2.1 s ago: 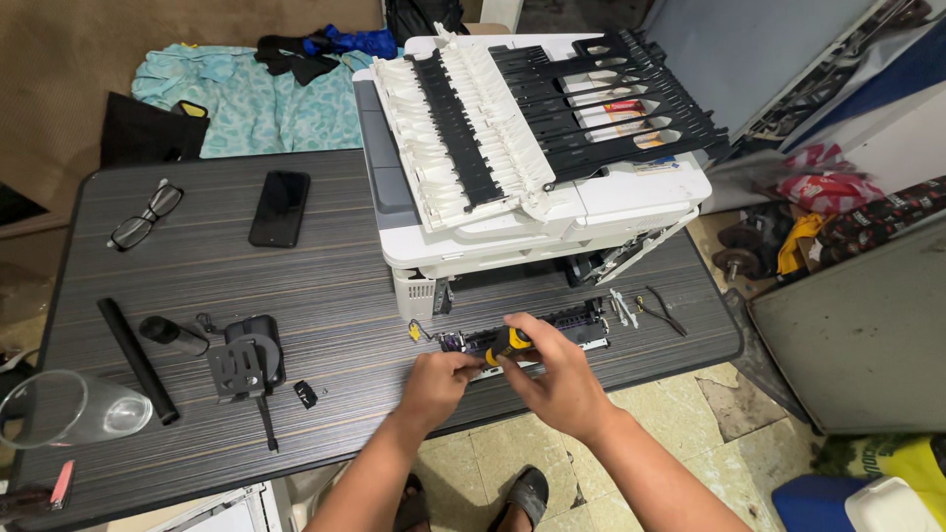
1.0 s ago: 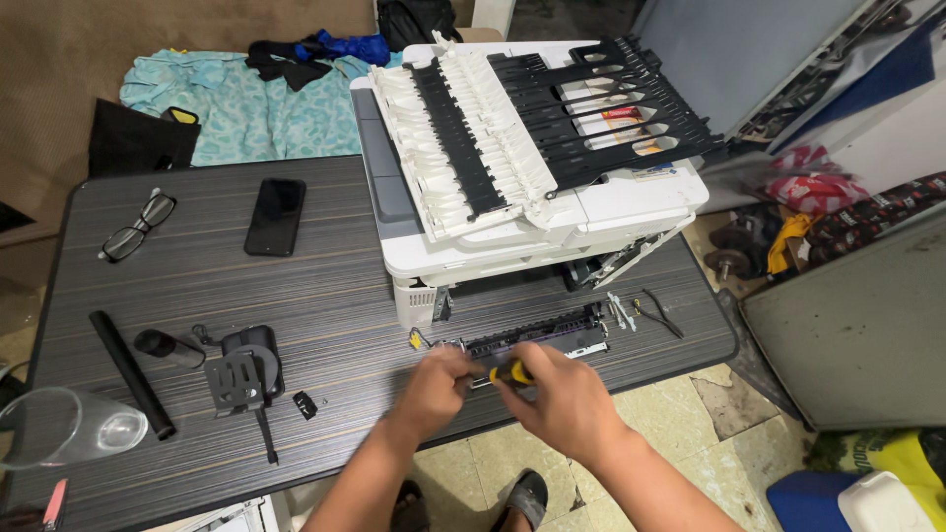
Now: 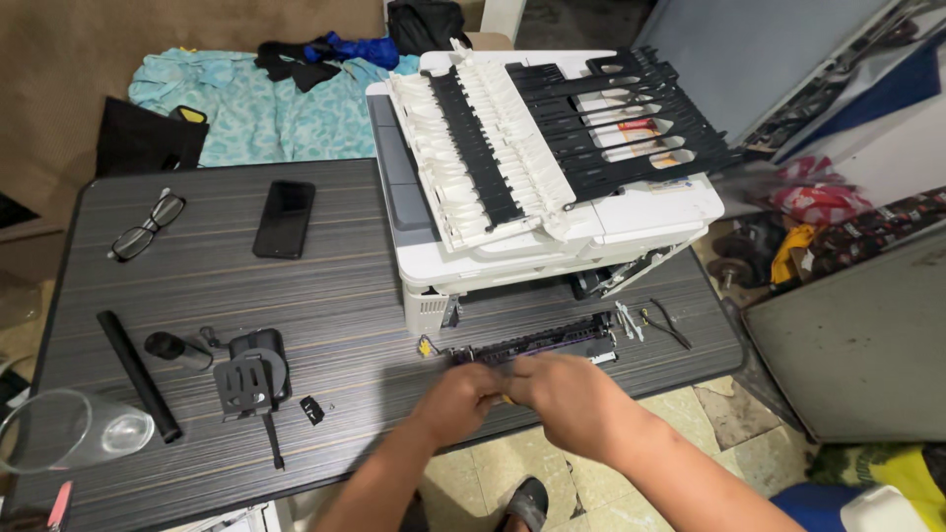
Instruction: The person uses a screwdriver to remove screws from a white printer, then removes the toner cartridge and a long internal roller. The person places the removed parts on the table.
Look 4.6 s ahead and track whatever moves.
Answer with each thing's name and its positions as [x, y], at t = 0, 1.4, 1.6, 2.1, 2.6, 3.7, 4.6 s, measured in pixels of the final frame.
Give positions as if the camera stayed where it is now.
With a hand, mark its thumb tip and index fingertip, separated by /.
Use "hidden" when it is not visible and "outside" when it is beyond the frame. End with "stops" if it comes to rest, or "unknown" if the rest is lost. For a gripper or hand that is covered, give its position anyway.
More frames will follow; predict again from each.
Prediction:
yellow and black screwdriver: [507, 395] hidden [523, 393] [525, 389] [533, 380] [538, 370] [534, 363]
black fuser unit frame: [541, 340] [543, 340] [549, 334] [548, 337] [554, 334] [564, 332] [565, 331]
right hand: [548, 407]/[510, 393] [559, 421]/[498, 410] [519, 426]/[510, 365] [505, 413]/[497, 360] [507, 399]/[509, 347] [507, 383]/[522, 337] [514, 380]/[523, 331]

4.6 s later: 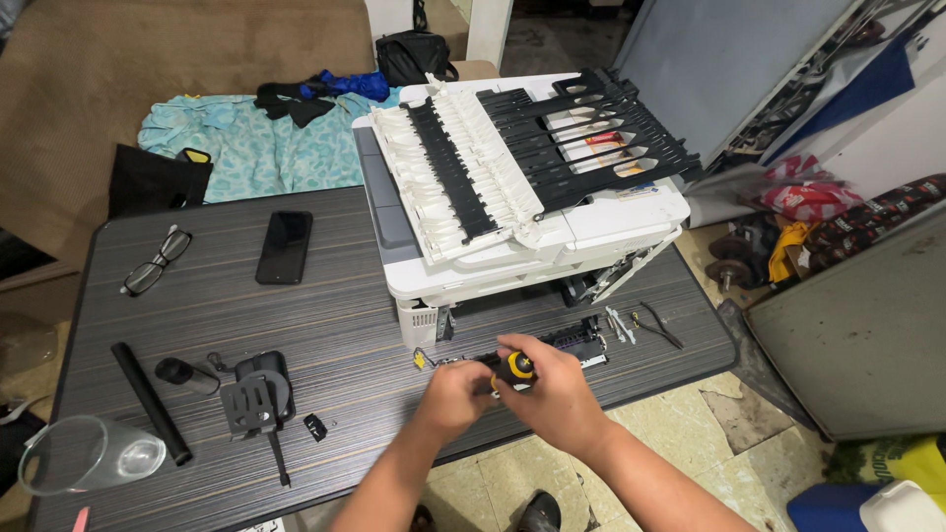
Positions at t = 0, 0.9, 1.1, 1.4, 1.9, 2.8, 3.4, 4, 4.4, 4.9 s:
yellow and black screwdriver: [514, 368] [607, 358] [689, 350] [743, 348] [718, 334] [666, 325] stops
black fuser unit frame: [553, 340] [528, 363] [528, 363] [528, 363] [528, 363] [528, 363] [530, 363] [534, 362] [533, 362] [527, 365]
black fuser cover with metal strip: [587, 355] [587, 355] [587, 355] [587, 355] [587, 355] [587, 355] [598, 343] [605, 342] [606, 345] [596, 347]
left hand: [491, 400]/[486, 386] [522, 394]/[522, 383] [602, 378]/[601, 373] [659, 364]/[658, 361] [630, 342]/[624, 341] [586, 416]/[576, 411] [545, 401]/[546, 405] [541, 405]/[538, 412] [543, 406]/[541, 409] [456, 420]/[433, 406]
right hand: [497, 385]/[503, 338] [601, 360]/[624, 318] [688, 347]/[717, 322] [756, 340]/[771, 336] [740, 330]/[753, 327] [681, 334]/[691, 325] [608, 383]/[601, 369] [620, 368]/[613, 364] [623, 369]/[617, 362] [550, 402]/[545, 372]

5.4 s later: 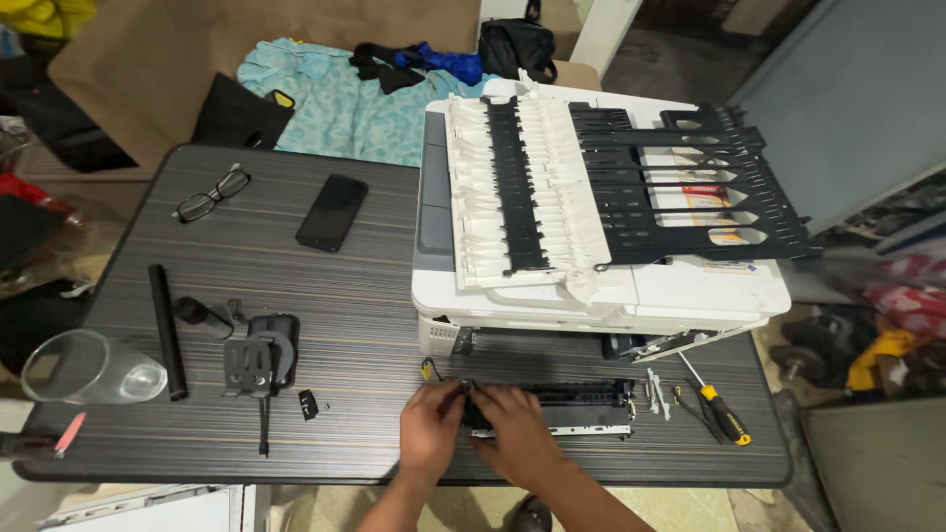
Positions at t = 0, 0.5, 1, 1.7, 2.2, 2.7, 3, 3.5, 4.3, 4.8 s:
black fuser unit frame: [550, 396] [548, 394] [561, 395] [550, 397] [593, 394] [580, 394] [581, 394] [596, 393] stops
black fuser cover with metal strip: [565, 420] [565, 418] [574, 418] [515, 422] [579, 414] [562, 414] [559, 415] [559, 415] [541, 414] [541, 414]
left hand: [456, 398]/[453, 382] [457, 405]/[453, 397] [462, 406]/[462, 399] [493, 425]/[494, 422] [588, 440]/[589, 392] [562, 413]/[561, 378] [564, 413]/[562, 381] [561, 414]/[560, 380] [663, 415]/[680, 457] [602, 354]/[586, 359]
right hand: [477, 445]/[473, 390] [483, 432]/[480, 388] [487, 430]/[486, 393] [531, 416]/[532, 398] [650, 415]/[650, 406] [659, 411]/[655, 407] [645, 397]/[647, 393] [670, 411]/[669, 400] [711, 414]/[716, 410] [704, 401]/[703, 396]

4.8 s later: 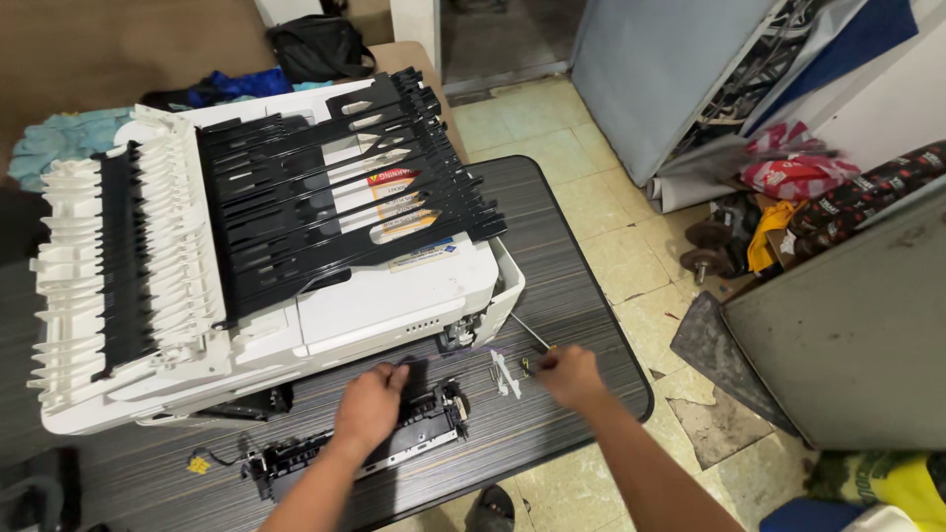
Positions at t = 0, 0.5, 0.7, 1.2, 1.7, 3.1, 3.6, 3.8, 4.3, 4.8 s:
black fuser unit frame: [343, 443] [380, 421] [346, 435] [327, 459] [329, 455] [349, 442] [378, 434] [373, 436] [381, 422] [381, 422]
black fuser cover with metal strip: [387, 445] [403, 438] [374, 449] [346, 475] [342, 475] [340, 475] [365, 508] [376, 523] outside outside
left hand: [402, 371]/[397, 379] [391, 399]/[381, 377] [331, 476]/[323, 464] [280, 510]/[265, 481] [279, 507]/[269, 483] [275, 496]/[270, 479] [271, 496]/[267, 480] [271, 494]/[266, 478] outside/[241, 531] outside
right hand: [540, 373]/[542, 367] [526, 383]/[533, 362] [468, 426]/[469, 400] [350, 479]/[332, 460] [349, 482]/[330, 453] [333, 510]/[316, 469] outside/[335, 526] outside outside outside

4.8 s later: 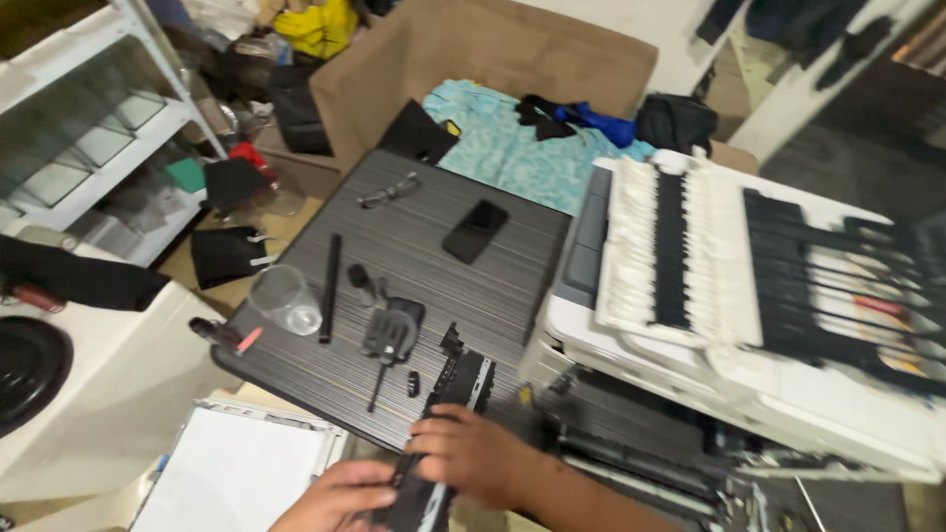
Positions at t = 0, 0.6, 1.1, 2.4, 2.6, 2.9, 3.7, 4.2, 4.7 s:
black fuser cover with metal strip: [448, 421] [481, 364] [480, 358] [491, 361] stops
black tube sleeve: [330, 288] [330, 288] [330, 288] [344, 325] [441, 370] [611, 438] [748, 496] [769, 505] [767, 503]
left hand: [384, 496]/[395, 480] [449, 405]/[454, 401] [446, 406]/[451, 404] [357, 393]/[357, 392] [407, 430]/[401, 422] [496, 483]/[491, 475] [549, 469]/[529, 433] [551, 471]/[535, 439] [555, 470]/[537, 434]
right hand: [447, 480]/[425, 471] [491, 406]/[463, 382] [483, 407]/[460, 387] [363, 381]/[382, 362] [383, 379]/[392, 373] [573, 430]/[569, 439] [721, 530]/[732, 531] [721, 531]/[735, 528] [724, 530]/[742, 525]

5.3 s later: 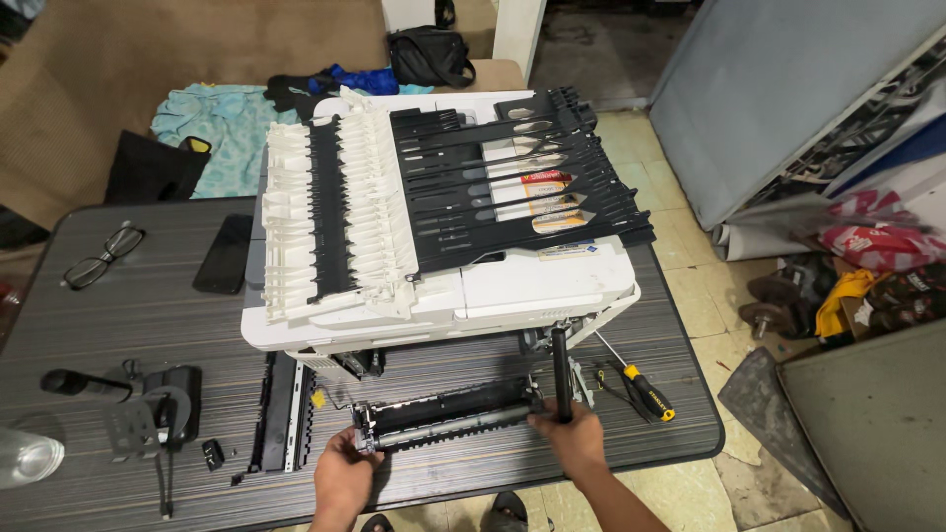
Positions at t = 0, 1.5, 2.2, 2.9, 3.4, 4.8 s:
black tube sleeve: [562, 375] [587, 397] [576, 407] [595, 457] [643, 438] [633, 386]
long gray roller with wired end: [449, 426] [455, 435] [447, 433] [418, 389] [431, 370] [420, 382]
left hand: [378, 457]/[359, 435] [344, 414]/[357, 415] [319, 413]/[337, 416] [140, 496]/[230, 408] [205, 455]/[250, 410] [257, 405]/[285, 388]
right hand: [531, 420]/[547, 409] [537, 431]/[541, 420] [532, 441]/[536, 423] [531, 414]/[554, 410] [552, 397]/[578, 392] [543, 393]/[564, 356]

